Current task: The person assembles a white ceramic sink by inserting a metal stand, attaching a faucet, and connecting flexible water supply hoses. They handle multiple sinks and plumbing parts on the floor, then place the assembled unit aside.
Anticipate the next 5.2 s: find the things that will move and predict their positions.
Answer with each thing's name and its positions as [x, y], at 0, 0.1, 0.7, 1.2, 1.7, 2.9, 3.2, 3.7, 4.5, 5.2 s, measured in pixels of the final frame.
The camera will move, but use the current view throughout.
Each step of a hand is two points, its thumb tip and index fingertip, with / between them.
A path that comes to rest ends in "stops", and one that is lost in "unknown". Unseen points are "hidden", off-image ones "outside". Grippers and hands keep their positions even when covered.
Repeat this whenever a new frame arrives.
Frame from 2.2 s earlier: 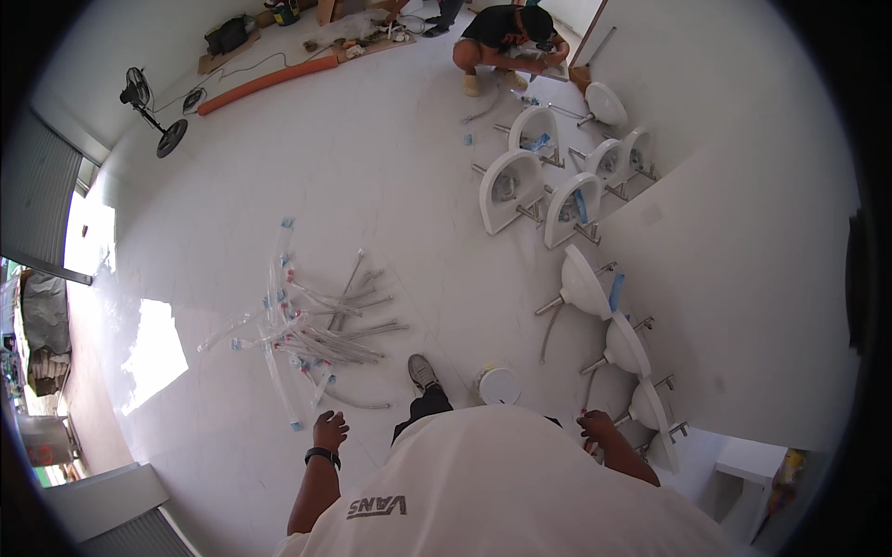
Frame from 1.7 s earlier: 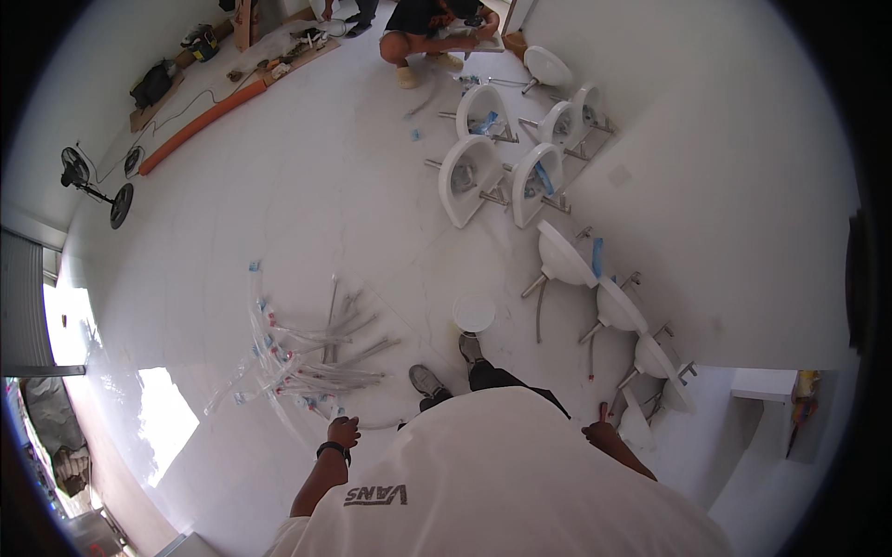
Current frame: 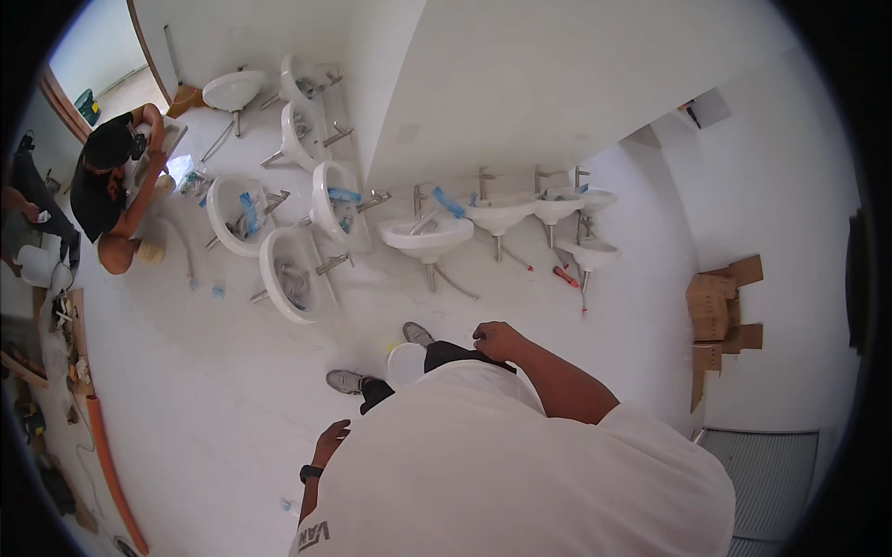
red plastic basin wrench: [566, 276] [566, 276] [566, 276] [566, 276] [566, 276] [551, 290] [613, 318] [647, 417] [620, 463] [498, 493]
left hand: [353, 437]/[346, 419] [349, 428]/[341, 412] [329, 457]/[322, 452] [472, 345]/[451, 335] [511, 433]/[504, 437] [600, 373]/[587, 379] [612, 325]/[595, 330] [633, 443]/[624, 439] [615, 479]/[596, 481] [477, 505]/[452, 499]
right hand: [476, 343]/[475, 338] [484, 344]/[484, 338] [526, 339]/[523, 336] [567, 368]/[569, 373] [602, 330]/[607, 333] [556, 293]/[556, 290] [616, 326]/[602, 328] [647, 387]/[635, 385] [619, 431]/[596, 429] [520, 456]/[490, 442]

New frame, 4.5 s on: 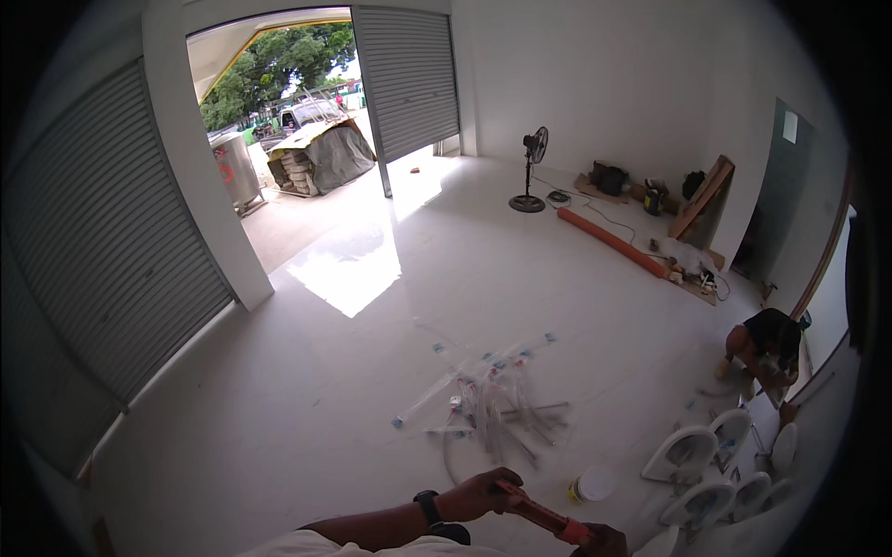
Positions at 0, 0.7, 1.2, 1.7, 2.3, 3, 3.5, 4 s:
red plastic basin wrench: [541, 515] [653, 403] [696, 402] [682, 441] [622, 461] [614, 470] stops
left hand: [514, 498]/[517, 486] [632, 391]/[623, 390] [682, 389]/[672, 391] [639, 447]/[633, 443] [577, 487]/[578, 485] [633, 448]/[629, 444] [674, 433]/[672, 421] [675, 442]/[675, 434]
right hand: [575, 541]/[576, 530] [663, 434]/[666, 433] [692, 428]/[691, 431] [676, 455]/[675, 465] [613, 474]/[616, 478] [674, 419]/[677, 425] [694, 424]/[691, 434] [695, 425]/[692, 437]

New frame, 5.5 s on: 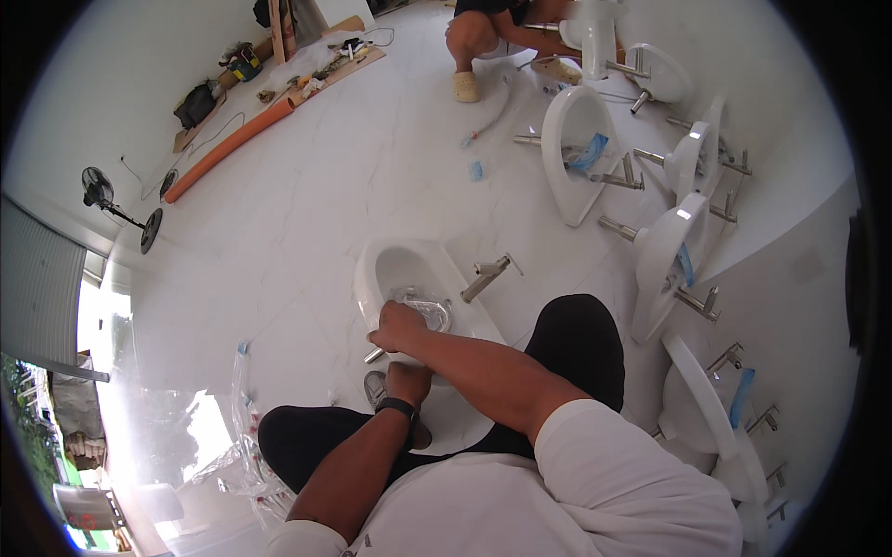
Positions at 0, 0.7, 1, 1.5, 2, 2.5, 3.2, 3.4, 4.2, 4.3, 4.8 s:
white ceramic sink with faucet: [422, 306] [424, 307] [430, 311] [428, 312] [399, 307] [406, 309] [402, 324] [407, 334] [400, 340] stops
chrome drain trap in plastic bag: [425, 309] [425, 309] [425, 309] [425, 309] [419, 312] [434, 319] [566, 333] [543, 317] [519, 330] stops
flexible hose in clear plastic sleeve: hidden hidden hidden hidden hidden hidden hidden hidden [286, 457] [290, 456] [264, 459]
left hand: [426, 368]/[413, 375] [440, 343]/[418, 351] [413, 314]/[379, 308] [370, 315]/[351, 283] [364, 310]/[350, 281] [369, 320]/[354, 293] [376, 315]/[361, 287] [382, 315]/[369, 297] [344, 452]/[330, 459] [346, 446]/[337, 455] [280, 456]/[278, 456]
right hand: [374, 337]/[391, 319] [395, 340]/[412, 317] [453, 308]/[469, 298] [461, 307]/[479, 309] [428, 348]/[434, 304] [436, 334]/[455, 333] [566, 302]/[584, 293] [574, 296]/[581, 303] [596, 266]/[602, 262] [595, 272]/[601, 266] [563, 273]/[569, 247]

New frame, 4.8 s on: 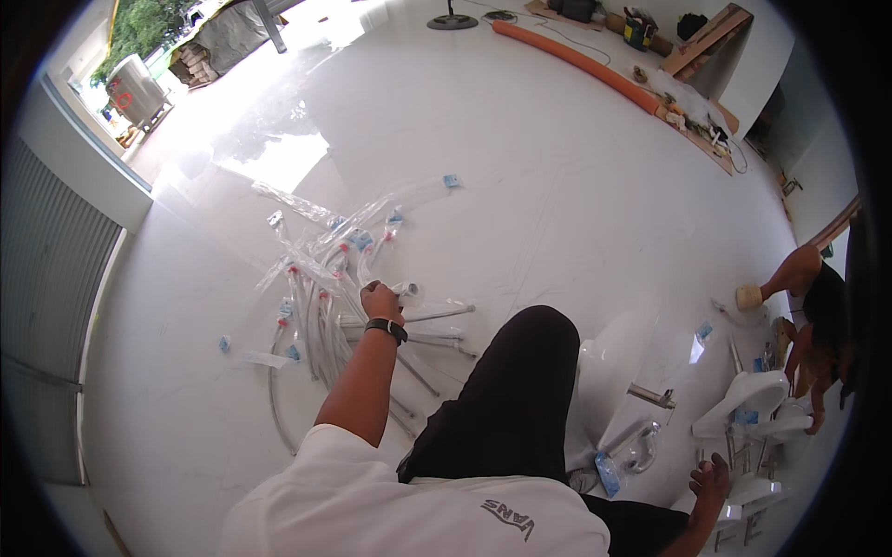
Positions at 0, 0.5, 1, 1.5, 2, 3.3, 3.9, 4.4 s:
flexible hose in clear plastic sleeve: [368, 269] [385, 306] [413, 317] [413, 317] [413, 317] [413, 317] hidden hidden
flexible hose in clear plastic sleeve: [273, 393] [273, 393] [273, 393] [273, 393] [273, 393] [370, 300] [456, 261] [741, 257]
left hand: [386, 286]/[380, 281] [402, 374]/[399, 363] [357, 394]/[347, 393] [350, 376]/[338, 370] [319, 461]/[315, 462] [416, 311]/[409, 299] [475, 244]/[477, 225] unknown
right hand: [708, 464]/[715, 454] [693, 438]/[700, 419] [691, 443]/[698, 430] [698, 439]/[705, 427] [719, 422]/[725, 416] [700, 475]/[709, 466] [696, 440]/[710, 415] [720, 396]/[745, 347]

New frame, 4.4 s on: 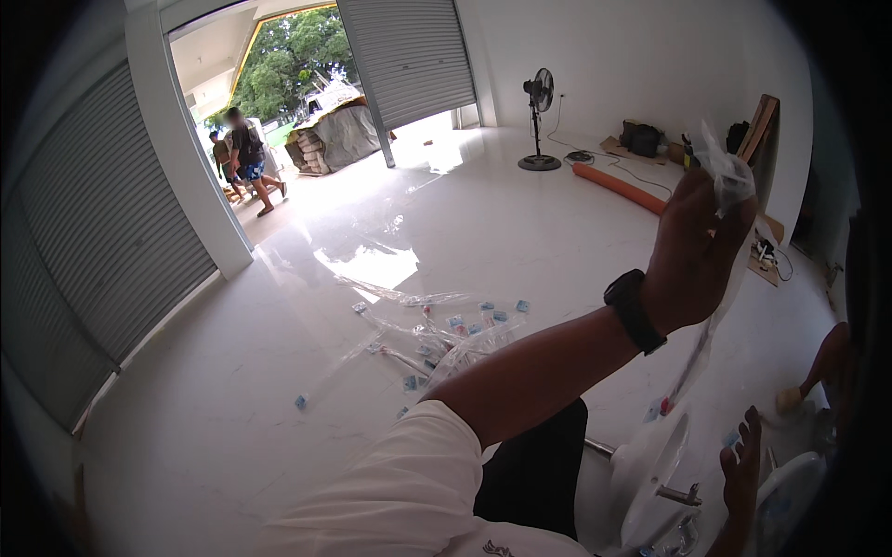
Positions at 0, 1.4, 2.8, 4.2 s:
flexible hose in clear plastic sleeve: [711, 317] [727, 415] [703, 469] [697, 464]
left hand: [742, 216]/[741, 213] [747, 270]/[736, 297] [772, 358]/[756, 390] [714, 456]/[697, 459]
right hand: [724, 447]/[753, 410] [713, 447]/[703, 437] [718, 439]/[710, 442] [711, 471]/[710, 480]

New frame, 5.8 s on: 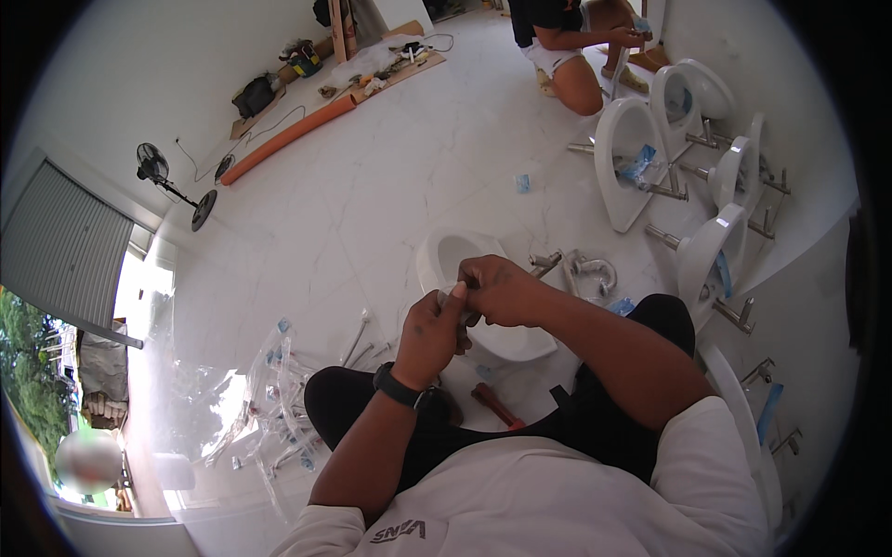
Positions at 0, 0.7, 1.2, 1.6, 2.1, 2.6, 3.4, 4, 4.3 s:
flexible hose in clear plastic sleeve: [460, 299] [461, 288] [461, 301] [476, 293] [485, 286] [473, 278] [494, 281] [491, 283] [502, 276]
left hand: [457, 286]/[460, 316] [462, 292]/[456, 315] [454, 302]/[450, 317] [476, 307]/[459, 303] [494, 307]/[490, 313] [465, 281]/[466, 292] [485, 290]/[481, 292] [476, 290]/[471, 274] [471, 289]/[478, 282]
right hand: [458, 295]/[469, 299] [468, 273]/[477, 260] [467, 296]/[465, 292] [484, 297]/[491, 294] [486, 288]/[488, 275] [476, 289]/[472, 272] [501, 296]/[508, 296] [492, 288]/[489, 287] [499, 278]/[496, 271]

